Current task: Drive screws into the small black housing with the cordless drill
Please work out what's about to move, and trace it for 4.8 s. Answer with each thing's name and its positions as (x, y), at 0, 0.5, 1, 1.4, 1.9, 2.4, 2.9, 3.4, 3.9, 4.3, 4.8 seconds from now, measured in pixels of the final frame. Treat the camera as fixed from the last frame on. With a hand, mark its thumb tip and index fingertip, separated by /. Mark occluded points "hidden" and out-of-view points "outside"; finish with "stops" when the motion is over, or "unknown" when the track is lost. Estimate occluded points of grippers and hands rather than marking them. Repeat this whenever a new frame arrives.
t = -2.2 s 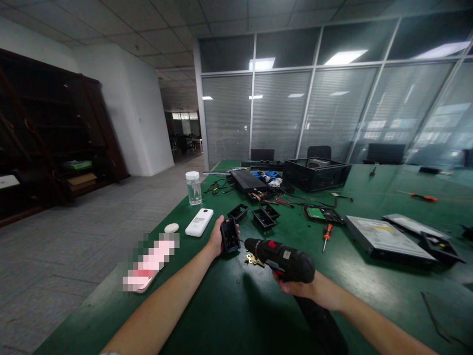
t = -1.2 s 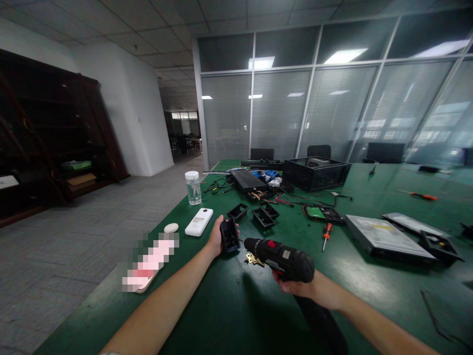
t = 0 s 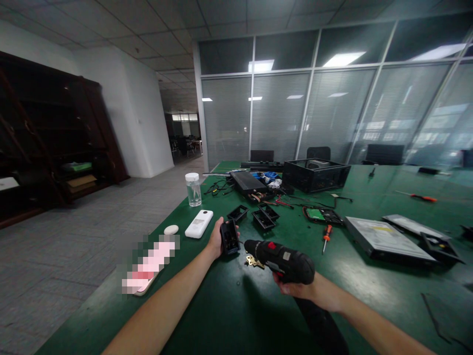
right hand: (282, 292)/(277, 284) (281, 292)/(277, 284) (282, 293)/(276, 283) (282, 293)/(277, 284) (282, 293)/(277, 283) (282, 291)/(275, 282) (283, 292)/(277, 283) (292, 295)/(276, 282) (314, 285)/(275, 273) (318, 280)/(274, 270) (314, 292)/(270, 256)

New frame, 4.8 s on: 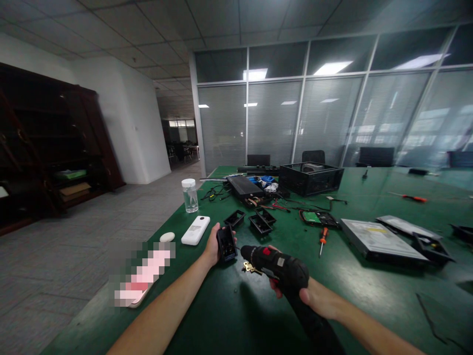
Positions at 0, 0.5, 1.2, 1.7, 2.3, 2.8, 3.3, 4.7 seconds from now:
right hand: (309, 297)/(266, 261) (291, 301)/(267, 273) (280, 292)/(275, 286) (278, 297)/(277, 291) stops

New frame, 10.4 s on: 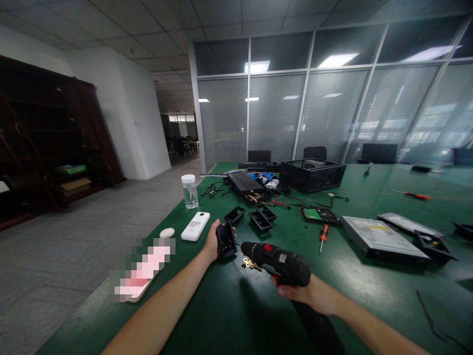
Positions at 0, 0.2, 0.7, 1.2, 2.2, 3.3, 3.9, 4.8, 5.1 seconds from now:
right hand: (278, 293)/(278, 290) (282, 299)/(276, 288) (310, 293)/(274, 282) (306, 294)/(273, 282) (303, 294)/(275, 283) (303, 292)/(274, 282) (301, 292)/(276, 285) (279, 290)/(277, 287) (277, 291)/(277, 290)

